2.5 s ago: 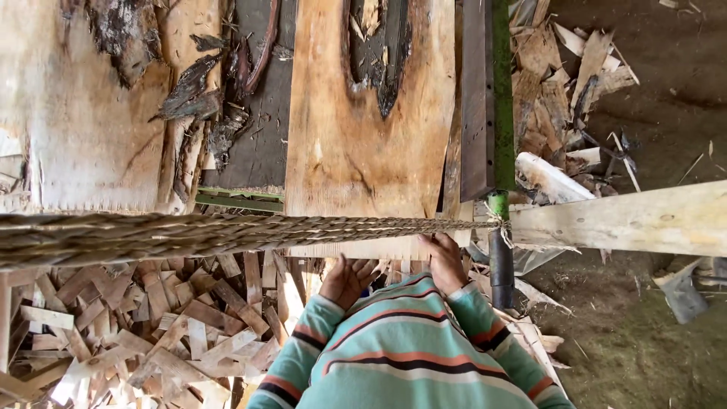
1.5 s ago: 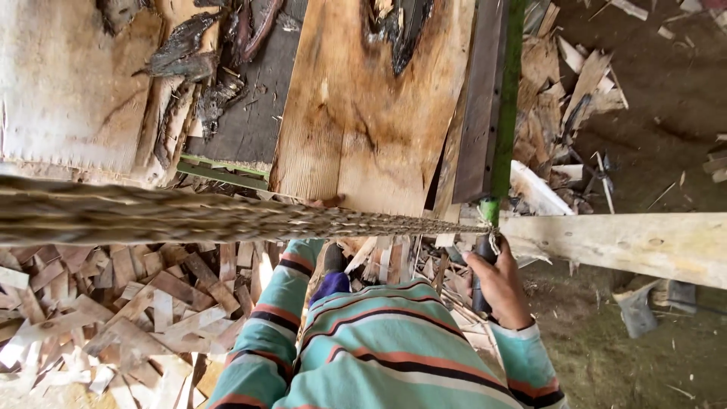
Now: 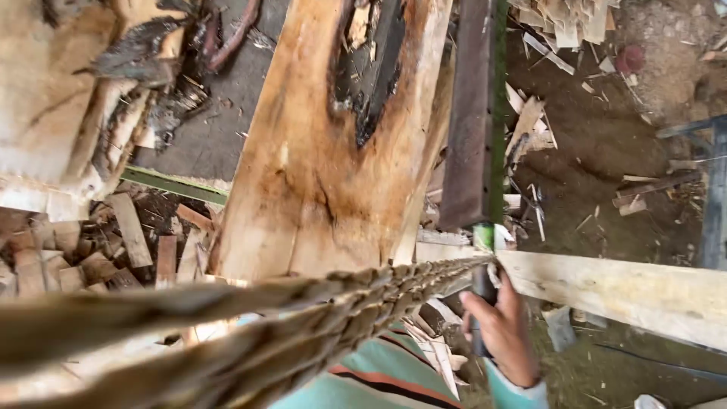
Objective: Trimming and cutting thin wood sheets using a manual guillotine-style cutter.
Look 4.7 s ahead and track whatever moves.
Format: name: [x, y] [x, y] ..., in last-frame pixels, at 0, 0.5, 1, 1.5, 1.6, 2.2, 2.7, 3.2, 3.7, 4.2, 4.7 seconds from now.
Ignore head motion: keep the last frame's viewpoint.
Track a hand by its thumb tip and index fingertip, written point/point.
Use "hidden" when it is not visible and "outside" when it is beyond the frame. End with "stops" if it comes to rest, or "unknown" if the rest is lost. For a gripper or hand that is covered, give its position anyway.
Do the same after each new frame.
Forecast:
green cutter blade arm with black handle: [482, 170] [454, 180] [454, 187] [443, 176] [427, 161] [458, 173] [463, 183] stops
wide wood sheet with dark knot hole: [341, 148] [344, 141] [349, 109] [356, 111] [340, 99] [335, 124] [343, 143] [332, 186] [248, 159] outside hidden
left hand: [315, 257]/[312, 241] [295, 276]/[292, 259] [304, 211]/[307, 206] [317, 199]/[311, 197] [314, 201]/[310, 200] [289, 271]/[292, 260] [193, 235]/[213, 230] [249, 242]/[253, 225] [171, 290]/[163, 268] outside outside
right hand: [466, 299]/[478, 270] [426, 296]/[446, 267] [420, 297]/[443, 277] [400, 277]/[420, 266] [386, 271]/[412, 260] [437, 286]/[432, 274] [361, 319]/[355, 303] [354, 343]/[354, 333] [348, 325]/[346, 311] [135, 209]/[111, 193] outside

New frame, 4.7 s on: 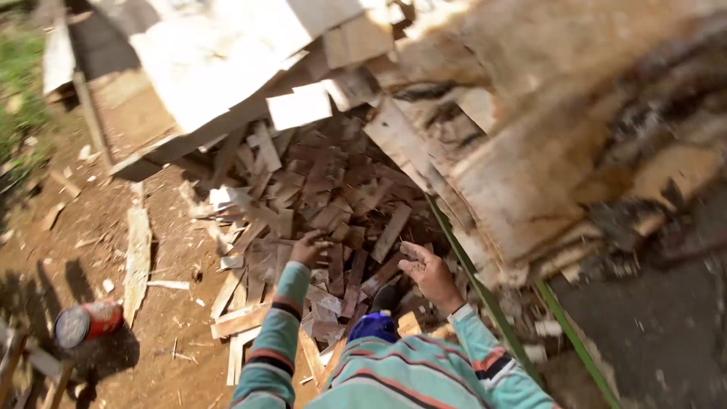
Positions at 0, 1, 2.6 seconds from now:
left hand: [326, 242]/[324, 234] outside outside/[468, 400]
right hand: [402, 263]/[405, 242] outside outside

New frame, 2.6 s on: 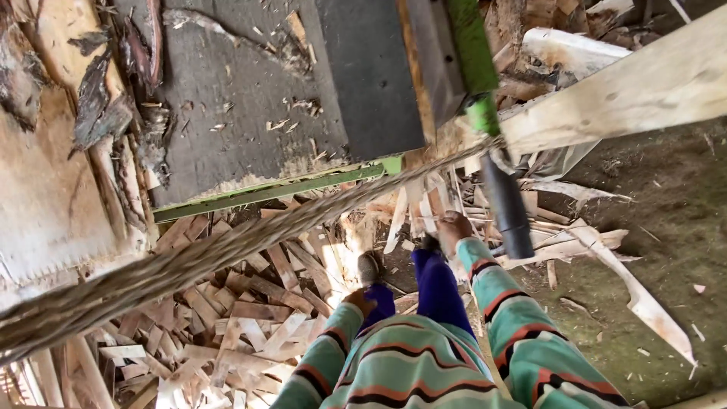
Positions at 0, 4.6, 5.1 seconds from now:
right hand: [437, 220]/[439, 213] outside outside

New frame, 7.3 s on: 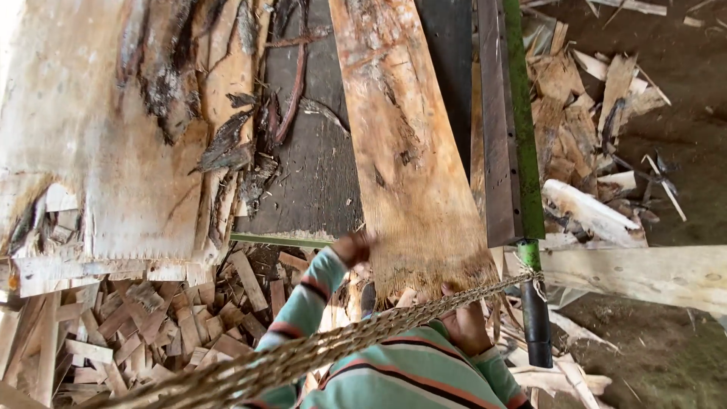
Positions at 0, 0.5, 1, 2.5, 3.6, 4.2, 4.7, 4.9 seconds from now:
green cutter blade arm with black handle: [517, 176] [517, 176] [515, 211] [490, 195] [500, 227] [514, 227] stops
long narrow orange wood sheet: [407, 148] [392, 162] [283, 159] [269, 159] [246, 186] [234, 193] [247, 186] [256, 180]
left hand: [377, 231]/[380, 236] [357, 155]/[357, 152] [338, 186]/[329, 185] [336, 187]/[331, 190] [304, 212]/[307, 215] [270, 215]/[274, 211] [246, 221]/[261, 204] [252, 214]/[260, 206]
right hand: [444, 291]/[440, 290] [451, 307]/[449, 289] [508, 312]/[515, 301] [471, 311]/[486, 306] [528, 306]/[509, 289] [429, 316]/[431, 303] [454, 314]/[465, 299] [451, 320]/[462, 286]

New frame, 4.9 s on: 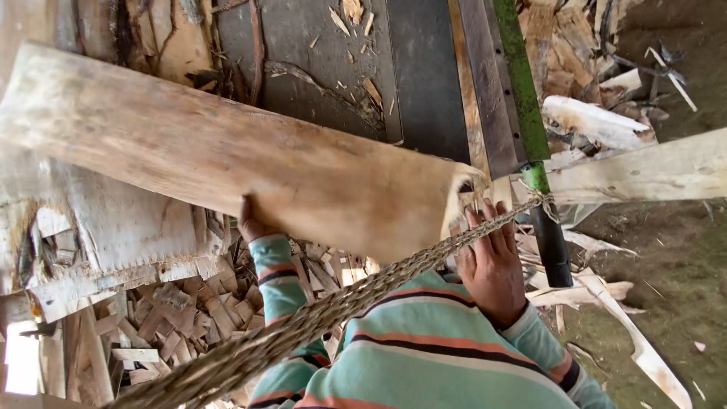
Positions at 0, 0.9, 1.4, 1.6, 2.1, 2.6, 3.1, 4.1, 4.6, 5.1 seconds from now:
green cutter blade arm with black handle: [523, 131] [503, 114] [486, 116] [486, 113] [484, 114] [478, 125] [474, 120] [480, 95] [477, 85] [505, 103]
long narrow orange wood sheet: [233, 159] [240, 124] [245, 108] [244, 109] [251, 103] [246, 123] [238, 113] [238, 113] [185, 136] [240, 189]
left hand: [241, 197]/[246, 187] [275, 154]/[273, 160] [274, 129]/[272, 143] [279, 132]/[275, 148] [285, 135]/[278, 143] [278, 122]/[272, 130] [314, 173]/[318, 165] [552, 245]/[527, 227] [343, 158]/[345, 165] [284, 206]/[284, 206]
right hand: [465, 248]/[471, 210] [516, 236]/[523, 223] [497, 233]/[515, 222] [496, 233]/[516, 224] [492, 229]/[514, 217] [490, 234]/[511, 220] [489, 230]/[508, 220] [519, 216]/[526, 204] [503, 239]/[515, 238] [513, 200]/[494, 207]

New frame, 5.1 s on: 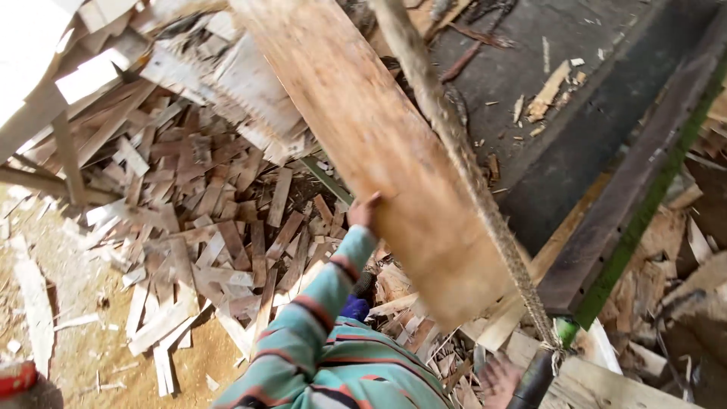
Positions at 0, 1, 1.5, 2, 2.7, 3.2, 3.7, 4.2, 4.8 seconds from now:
long narrow orange wood sheet: [381, 153] [125, 86] hidden hidden hidden hidden hidden hidden hidden
pale curved wood sheet: hidden hidden hidden hidden hidden [623, 253] [638, 265] [637, 255] outside
left hand: [380, 191]/[378, 190] [70, 138]/[110, 123] [213, 242]/[232, 242] [286, 193]/[292, 189] [392, 320]/[395, 309] [422, 305]/[420, 292] [449, 311]/[443, 290] [436, 318]/[431, 297] [471, 290]/[475, 288]
right hand: [524, 370]/[500, 357] [256, 162]/[260, 156] [300, 277]/[302, 270] [369, 348]/[370, 347] [483, 354]/[483, 359] [529, 320]/[521, 317] [547, 295]/[541, 297] [598, 306]/[599, 314] outside

